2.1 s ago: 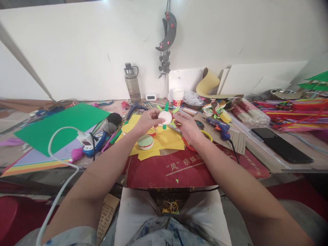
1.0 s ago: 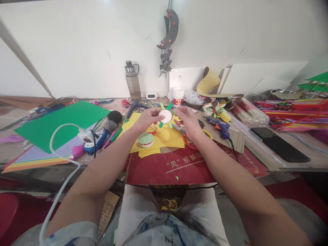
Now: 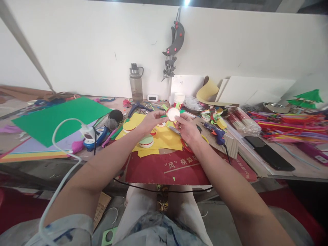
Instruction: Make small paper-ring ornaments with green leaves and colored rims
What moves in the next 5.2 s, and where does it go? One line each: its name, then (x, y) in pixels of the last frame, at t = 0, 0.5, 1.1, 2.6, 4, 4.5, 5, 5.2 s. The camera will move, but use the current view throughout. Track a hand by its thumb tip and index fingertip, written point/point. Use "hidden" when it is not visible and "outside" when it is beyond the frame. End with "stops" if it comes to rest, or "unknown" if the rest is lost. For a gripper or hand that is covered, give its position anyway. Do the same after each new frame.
white round paper ornament with green leaves: (173, 114) (163, 110) (166, 122) (153, 105) (155, 106) (155, 106) (149, 103) (150, 102)
left hand: (170, 119)/(168, 117) (161, 111)/(157, 112) (167, 117)/(164, 120) (152, 105)/(151, 107) (153, 107)/(151, 107) (153, 107)/(151, 106) (150, 102)/(148, 105) (150, 102)/(149, 104)
right hand: (173, 116)/(181, 116) (174, 116)/(183, 109) (165, 126)/(166, 116) (171, 119)/(174, 114) (168, 123)/(172, 130) stops

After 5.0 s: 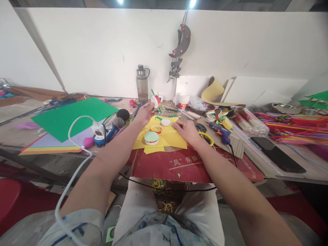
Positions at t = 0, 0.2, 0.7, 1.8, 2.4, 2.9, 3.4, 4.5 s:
white round paper ornament with green leaves: (155, 102) (156, 101) (154, 102) (154, 102) (157, 103) (158, 104) hidden (169, 106)
right hand: (172, 123)/(177, 131) (171, 123)/(176, 131) (172, 124)/(176, 131) (171, 126)/(175, 132) (170, 126)/(175, 133) (171, 127)/(176, 134) (171, 127)/(176, 133) (174, 121)/(178, 115)

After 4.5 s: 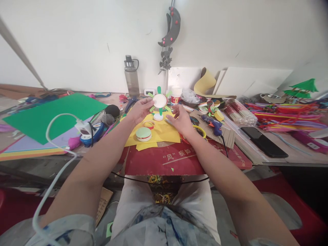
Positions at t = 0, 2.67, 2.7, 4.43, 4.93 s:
white round paper ornament with green leaves: (160, 100) hidden hidden (134, 98) (134, 98)
right hand: (166, 115)/(171, 109) (167, 115)/(168, 113) stops

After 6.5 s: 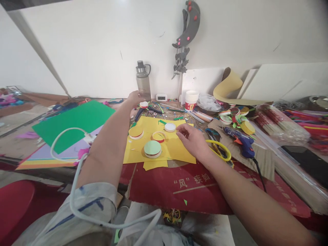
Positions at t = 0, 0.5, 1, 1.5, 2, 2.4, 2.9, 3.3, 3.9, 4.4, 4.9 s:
yellow paper ring with red rim: (158, 137) (158, 137) (158, 137) (158, 137) (158, 137) (158, 137) (161, 135) (170, 127) (168, 142) (175, 125) (177, 124)
right hand: (177, 133)/(176, 133) (181, 130)/(180, 129) (188, 120)/(188, 130) (190, 122)/(188, 126) (194, 119)/(192, 133) (187, 125)/(187, 128) (186, 128)/(185, 131) (176, 130)/(177, 126) (175, 138)/(172, 136) (178, 130)/(178, 127) (180, 127)/(183, 123)

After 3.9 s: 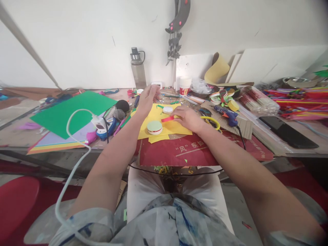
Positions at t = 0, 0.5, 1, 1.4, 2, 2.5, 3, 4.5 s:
yellow paper ring with red rim: (168, 119) (173, 104) (175, 102) (173, 101) (172, 102) (170, 98) (170, 97) (145, 87)
left hand: (157, 82)/(161, 89) (167, 92)/(169, 104) (173, 104)/(169, 106) (174, 101)/(167, 104) (173, 102)/(173, 98) (170, 104)/(173, 90) (171, 106)/(173, 89) (136, 78)/(145, 78)
right hand: (173, 117)/(170, 116) (175, 110)/(175, 108) (176, 106)/(179, 104) (178, 105)/(178, 105) (173, 110)/(174, 109) (180, 100)/(180, 109) (173, 105)/(178, 100) (171, 111)/(174, 116)

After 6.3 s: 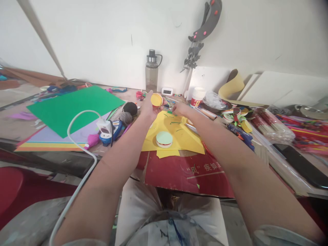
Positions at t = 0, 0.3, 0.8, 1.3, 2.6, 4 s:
yellow paper ring with red rim: (157, 100) (158, 101) (159, 101) (159, 101) (164, 103) hidden
green paper strip: (170, 112) (183, 109) (183, 113) (183, 113) (187, 104) (181, 105)
green paper strip: (186, 113) (186, 113) hidden hidden (187, 110) (207, 103)
left hand: (152, 84)/(160, 94) (154, 84)/(162, 95) (156, 86)/(162, 97) (155, 85)/(162, 95) (166, 91)/(168, 95) (179, 102)/(177, 106)
right hand: (175, 112)/(174, 112) (186, 112)/(183, 110) (187, 115)/(184, 113) (187, 116)/(184, 113) (183, 109)/(185, 106) (202, 100)/(203, 108)

